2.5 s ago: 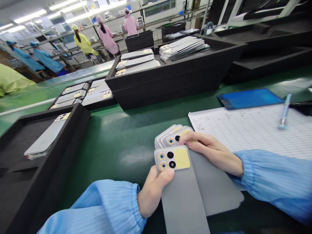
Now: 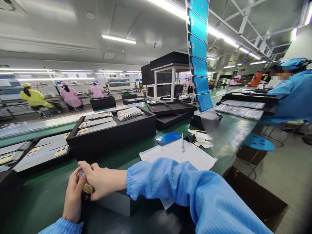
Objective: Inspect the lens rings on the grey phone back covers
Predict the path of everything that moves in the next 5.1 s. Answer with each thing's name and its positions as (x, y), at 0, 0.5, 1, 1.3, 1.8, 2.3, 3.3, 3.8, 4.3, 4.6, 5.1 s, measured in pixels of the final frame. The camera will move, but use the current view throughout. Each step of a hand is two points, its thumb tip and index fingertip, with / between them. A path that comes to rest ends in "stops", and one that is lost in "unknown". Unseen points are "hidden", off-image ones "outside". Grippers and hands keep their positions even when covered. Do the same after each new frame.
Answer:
stack of grey phone back covers with blue inner film: (105, 197) (108, 195) (125, 184) (123, 182) (108, 193) (122, 217) (127, 216) stops
left hand: (84, 173)/(83, 166) (87, 174)/(88, 181) (119, 193)/(107, 179) (117, 190)/(107, 177) (108, 185)/(113, 180) (113, 214)/(134, 201) (119, 214)/(133, 199) (114, 213)/(134, 200) (114, 214)/(133, 202) (115, 213)/(134, 202) (115, 216)/(133, 204)
right hand: (87, 203)/(79, 166) (125, 194)/(120, 193) (133, 183)/(131, 175) (135, 182)/(132, 185) (125, 211)/(115, 198) (124, 200)/(123, 193) (124, 200)/(123, 195) (125, 202)/(123, 195) stops

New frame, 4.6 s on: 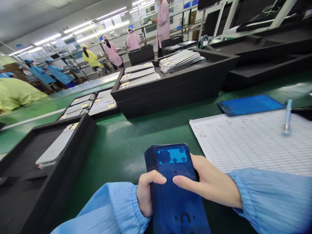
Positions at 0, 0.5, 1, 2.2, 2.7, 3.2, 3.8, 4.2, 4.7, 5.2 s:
stack of grey phone back covers with blue inner film: (176, 192) (177, 192) (176, 192) (178, 189) (178, 188) (177, 180) (180, 183) (181, 183) (180, 186) (179, 185)
left hand: (162, 178)/(184, 175) (162, 181)/(183, 177) (164, 185)/(179, 176) (168, 184)/(179, 172) (165, 180)/(184, 171) (163, 175)/(180, 169) (167, 175)/(180, 166) (170, 175)/(182, 166) (169, 175)/(182, 170) (163, 180)/(179, 168)
right hand: (176, 177)/(171, 166) (175, 177)/(171, 165) (176, 177)/(169, 164) (175, 176)/(169, 162) (176, 172)/(169, 160) (197, 134)/(193, 119) (184, 151)/(176, 149) (176, 162)/(176, 160) (176, 167)/(173, 160) (176, 167)/(173, 160)

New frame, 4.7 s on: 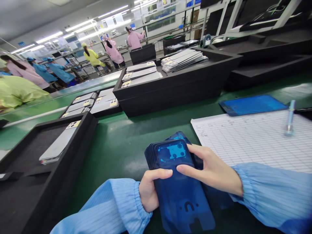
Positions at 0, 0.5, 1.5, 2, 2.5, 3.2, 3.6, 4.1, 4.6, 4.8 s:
stack of grey phone back covers with blue inner film: (181, 183) (181, 183) (184, 176) (185, 177) (184, 174) (186, 172) (185, 176) stops
left hand: (171, 173)/(183, 168) (165, 177)/(181, 166) (167, 173)/(185, 162) (171, 174)/(181, 168) (164, 172)/(177, 165) (169, 171)/(185, 161) (169, 170)/(179, 163) (170, 171)/(179, 164) (172, 170)/(180, 165) (170, 169)/(179, 164)
right hand: (178, 165)/(174, 158) (178, 165)/(174, 158) (191, 145)/(180, 148) (182, 162)/(178, 149) (184, 150)/(191, 151) (195, 136)/(186, 116) (182, 155)/(178, 146) (182, 158)/(178, 147) (181, 161)/(177, 145) (179, 161)/(177, 149)

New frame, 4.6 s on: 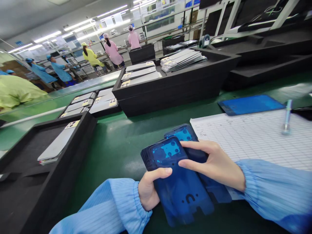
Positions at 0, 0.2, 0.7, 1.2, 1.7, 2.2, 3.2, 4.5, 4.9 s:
stack of grey phone back covers with blue inner film: (184, 175) (184, 176) (190, 165) (186, 175) (185, 173) (191, 165) (186, 179) (186, 179) (188, 176)
left hand: (172, 170)/(179, 164) (169, 169)/(178, 163) (164, 170)/(182, 161) (166, 170)/(179, 161) (164, 172)/(175, 162) (167, 170)/(185, 161) (168, 173)/(177, 163) (165, 169)/(177, 164) (168, 169)/(178, 164)
right hand: (180, 160)/(176, 144) (179, 161)/(176, 148) (204, 125)/(198, 115) (190, 146)/(177, 145) (182, 152)/(179, 147) (198, 133)/(192, 109) (180, 162)/(173, 152) (180, 160)/(179, 164) (182, 155)/(180, 156)

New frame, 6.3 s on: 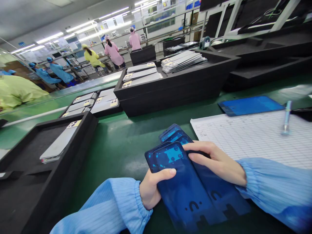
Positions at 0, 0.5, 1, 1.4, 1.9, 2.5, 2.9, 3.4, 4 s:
stack of grey phone back covers with blue inner film: (194, 181) (193, 184) (193, 183) (193, 182) (198, 160) (200, 164) (194, 186) (199, 165) (200, 166)
left hand: (176, 171)/(178, 154) (178, 170)/(178, 152) (177, 169)/(177, 152) (173, 173)/(178, 157) (172, 170)/(180, 156) (176, 170)/(183, 159) (179, 171)/(180, 157) (172, 169)/(182, 161) (174, 166)/(186, 163)
right hand: (189, 153)/(177, 152) (180, 166)/(177, 162) (180, 166)/(174, 160) (181, 162)/(179, 162) (202, 128)/(194, 117) (200, 134)/(188, 130) (180, 166)/(178, 163) (198, 132)/(191, 124) (195, 132)/(190, 115)

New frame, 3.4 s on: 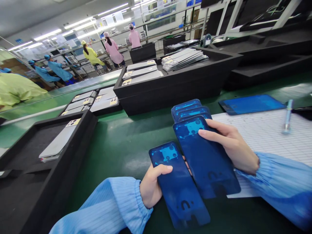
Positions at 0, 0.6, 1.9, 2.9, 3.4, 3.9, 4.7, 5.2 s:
stack of grey phone back covers with blue inner film: (200, 164) (201, 165) (193, 151) (174, 145) (172, 142) (174, 144) (172, 126) (166, 124)
left hand: (173, 167)/(182, 160) (174, 165)/(187, 161) (156, 149)/(141, 125) unknown
right hand: (199, 131)/(192, 123) (197, 131)/(191, 114) (184, 153)/(179, 149) (192, 150)/(194, 145) (190, 143)/(192, 142) (191, 145)/(191, 146) (167, 145)/(169, 107) (164, 142)/(156, 121)

